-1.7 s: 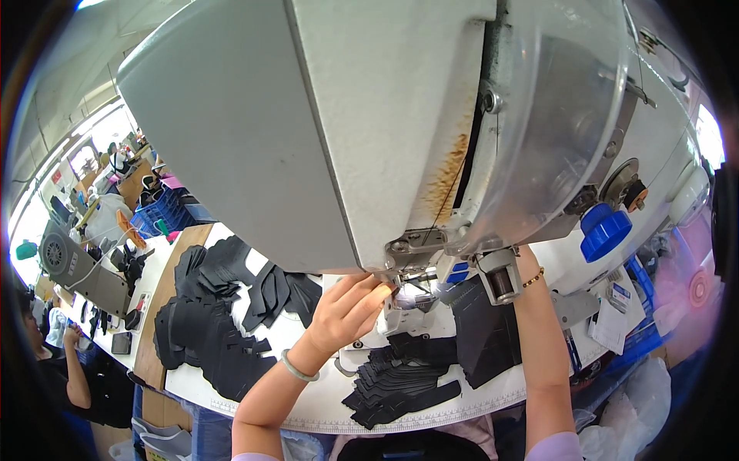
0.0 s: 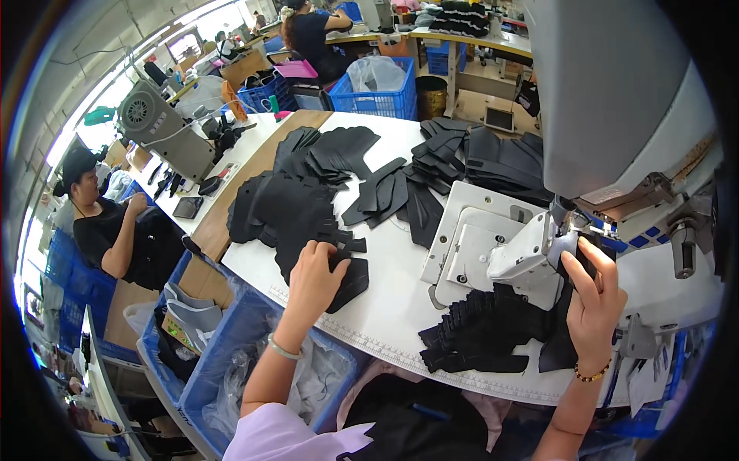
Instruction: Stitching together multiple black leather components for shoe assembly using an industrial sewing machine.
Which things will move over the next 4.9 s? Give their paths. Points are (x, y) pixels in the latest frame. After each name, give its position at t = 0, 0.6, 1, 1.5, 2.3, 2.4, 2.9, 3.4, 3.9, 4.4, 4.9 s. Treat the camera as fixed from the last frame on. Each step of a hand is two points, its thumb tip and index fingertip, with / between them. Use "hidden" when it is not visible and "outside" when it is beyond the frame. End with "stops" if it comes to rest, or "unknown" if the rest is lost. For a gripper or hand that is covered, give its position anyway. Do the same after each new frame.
black leather shoe panel with marked lines: (574, 254) (567, 257) (567, 260) (563, 259) (569, 255) (569, 254) (565, 253) (564, 253) (562, 251) (552, 245) (541, 247)
black leather piece with tab: (349, 277) (441, 280) (535, 270) (532, 271) (538, 267) (538, 267) (538, 269) (541, 271) (537, 271) (530, 268) (527, 269)
left hand: (343, 259)/(332, 252) (443, 250)/(450, 233) (525, 263)/(545, 245) (520, 264)/(545, 251) (515, 256)/(547, 243) (515, 256)/(545, 242) (519, 260)/(547, 241) (521, 255)/(546, 241) (520, 250)/(544, 244) (518, 248)/(543, 239) (532, 238)/(525, 221)
right hand: (578, 280)/(565, 255) (567, 281)/(562, 257) (564, 282)/(564, 267) (554, 281)/(565, 264) (556, 269)/(561, 257) (555, 269)/(561, 257) (555, 266)/(563, 253) (551, 270)/(561, 250) (553, 269)/(563, 256) (568, 270)/(567, 254) (567, 283)/(575, 265)

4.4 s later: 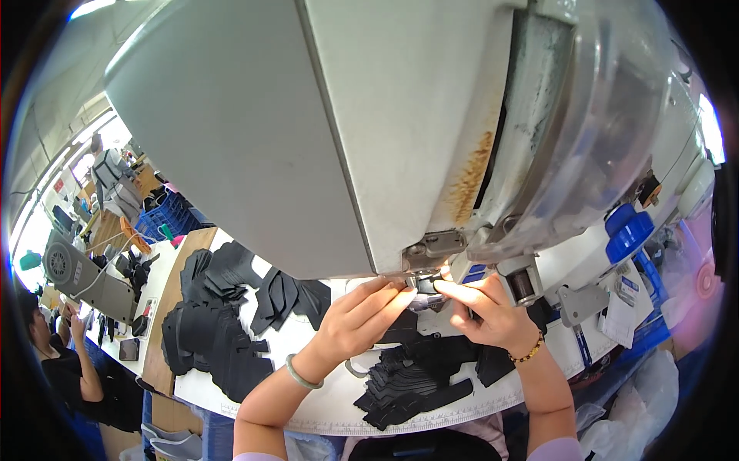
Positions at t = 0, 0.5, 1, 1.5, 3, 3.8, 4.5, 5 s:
black leather shoe panel with marked lines: (427, 288) (423, 291) (426, 290) (388, 298) (381, 283) (387, 288) (391, 287) (389, 282)
black leather piece with tab: (401, 325) (403, 323) (401, 321) (395, 345) (373, 327) (392, 337) (390, 339) (385, 331)
black leather strip: hidden hidden hidden hidden (448, 336) (452, 303) stops
left hand: (395, 306)/(409, 291) (404, 291)/(394, 277) (401, 287)/(398, 276) (415, 303)/(411, 297) (391, 289)/(397, 293) (411, 294)/(407, 291) (411, 292)/(407, 293) (410, 287)/(410, 273)
right hand: (461, 296)/(447, 288) (470, 304)/(467, 288) (475, 301)/(471, 286) (479, 273)/(480, 265) (455, 357)/(454, 317) (447, 321)/(438, 299) (445, 325)/(434, 302) (439, 326)/(435, 294)

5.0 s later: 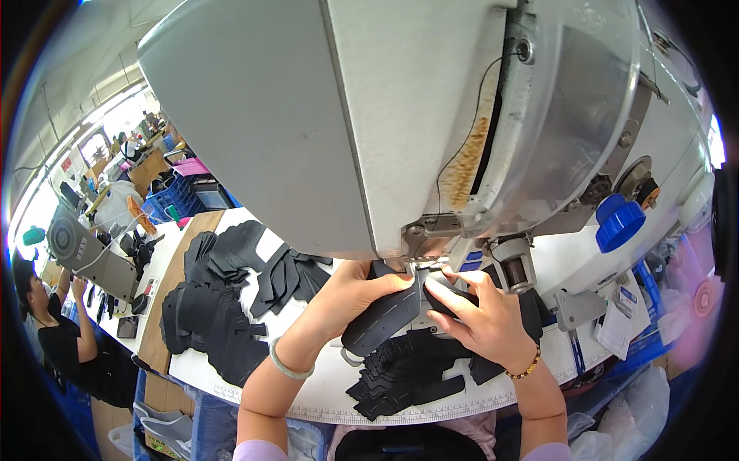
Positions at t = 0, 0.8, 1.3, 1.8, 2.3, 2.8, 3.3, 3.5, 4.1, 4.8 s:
black leather piece with tab: (380, 319) (375, 317) (392, 314) (389, 314) (386, 296) (384, 283) (383, 288) (379, 286) (376, 300) (383, 300)
black leather strip: (449, 296) (445, 292) (449, 296) (451, 296) (448, 289) (446, 279) (450, 283) (447, 287) (423, 335) (433, 338)
left hand: (407, 277)/(409, 264) (407, 280)/(405, 256) (408, 325)/(393, 289) (387, 324)/(410, 296) (389, 322)/(414, 295) (382, 297)/(402, 279) (382, 303)/(406, 285) (379, 301)/(402, 283) (387, 303)/(399, 297) (398, 302)/(414, 299)
right hand: (434, 318)/(432, 286) (433, 314)/(429, 284) (438, 316)/(438, 290) (438, 310)/(436, 287) (441, 310)/(443, 291) (448, 299)/(452, 283) (447, 299)/(452, 283) (442, 301)/(448, 283) (517, 229)/(515, 226) (497, 190)/(501, 185)

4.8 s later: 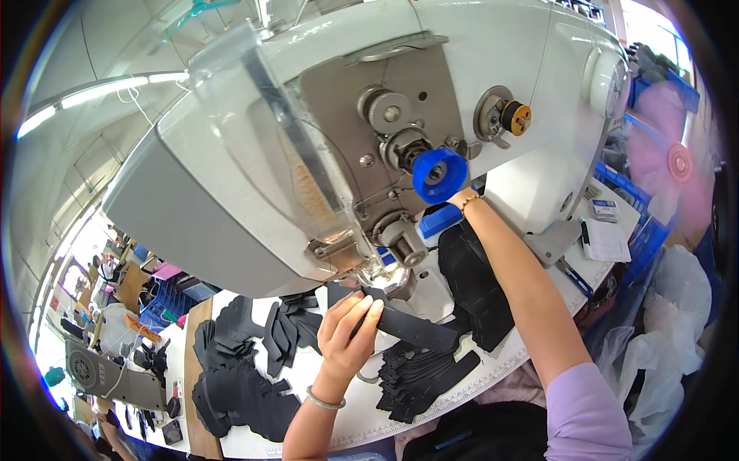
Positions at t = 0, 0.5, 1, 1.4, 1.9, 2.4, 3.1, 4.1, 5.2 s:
black leather strip: (413, 330) (413, 327) (405, 335) (398, 344) (412, 326) (413, 322) (418, 313) (415, 313) (412, 312)
small black leather piece: hidden (446, 200) (465, 290) (414, 310) (423, 300) (427, 302) (431, 295) stops
left hand: (371, 313)/(379, 304) (370, 312)/(374, 302) (362, 315)/(368, 303) (361, 320)/(363, 310) (371, 320)/(372, 304) (370, 319)/(370, 301) (365, 315)/(367, 292) stops
right hand: (431, 177)/(432, 170) (453, 176)/(454, 170) (464, 297)/(439, 280) (433, 315)/(392, 301) (428, 302)/(394, 295) (430, 303)/(398, 296) (426, 305)/(401, 288) (424, 304)/(400, 289) (430, 304)/(404, 293)

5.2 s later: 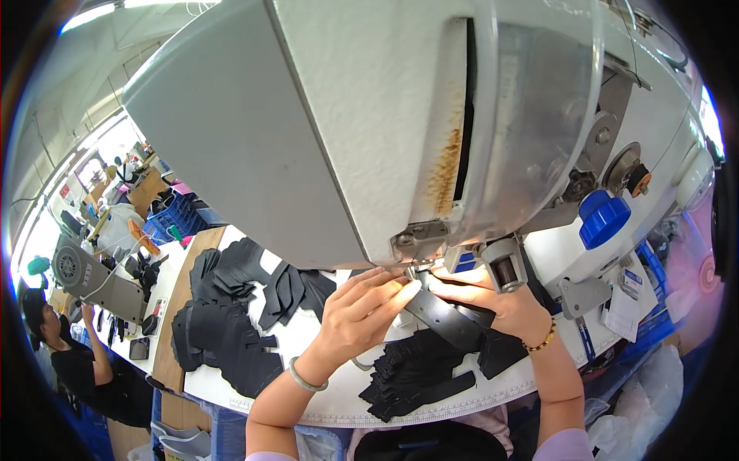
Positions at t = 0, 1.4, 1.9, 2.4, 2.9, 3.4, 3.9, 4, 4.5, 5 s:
black leather strip: (445, 319) (423, 320) (425, 315) (416, 310) (413, 300) (413, 299) (413, 290) (412, 289) (412, 286) (404, 279)
small black leather piece: (471, 313) (441, 301) (446, 307) (437, 308) (432, 298) (429, 295) (427, 286) (427, 286) (427, 284) (421, 279)
left hand: (395, 301)/(413, 287) (395, 307)/(407, 291) (394, 311)/(410, 297) (394, 313)/(410, 305) (388, 303)/(406, 292) (389, 308)/(406, 294) (385, 307)/(401, 286) (389, 308)/(404, 288) (391, 303)/(407, 295) (390, 287)/(391, 281)
right hand: (463, 316)/(444, 297) (458, 313)/(437, 297) (456, 304)/(436, 288) (454, 312)/(439, 297) (446, 311)/(431, 295) (444, 311)/(434, 300) (445, 303)/(428, 294) (445, 301)/(430, 294) (446, 303)/(430, 297) (435, 300)/(431, 287)

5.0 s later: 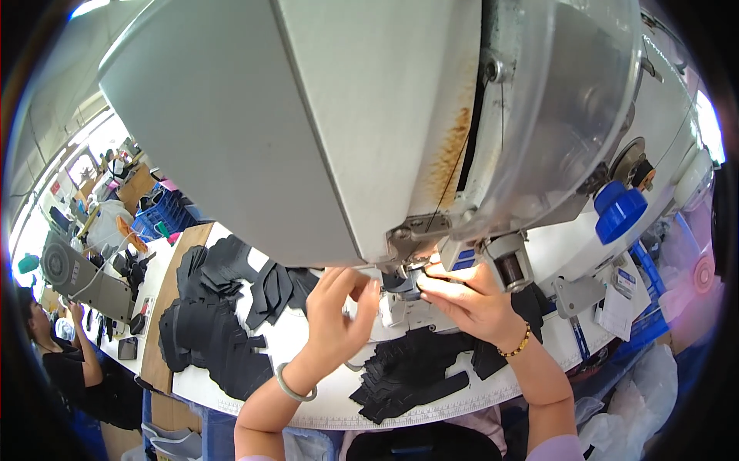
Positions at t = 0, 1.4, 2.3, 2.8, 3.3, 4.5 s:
black leather shoe panel with marked lines: hidden hidden hidden (272, 147) (325, 210) (302, 234)
black leather piece with tab: hidden hidden hidden (264, 177) (319, 220) (298, 246)
black leather strip: (396, 280) (410, 285) (385, 266) (306, 180) hidden hidden
small black leather piece: (415, 280) (427, 283) (321, 162) (278, 113) hidden hidden
curved black leather overlay: (227, 259) (227, 259) (227, 259) (227, 259) (227, 259) (217, 273)
left hand: (382, 288)/(383, 282) (383, 266)/(395, 281) (385, 251)/(391, 239) (280, 157)/(284, 152) (316, 215)/(303, 212) (229, 274)/(227, 272)
right hand: (429, 302)/(425, 288) (450, 286)/(425, 270) (472, 252)/(477, 218) (437, 201)/(430, 180) (398, 233)/(390, 214) (507, 301)/(522, 270)

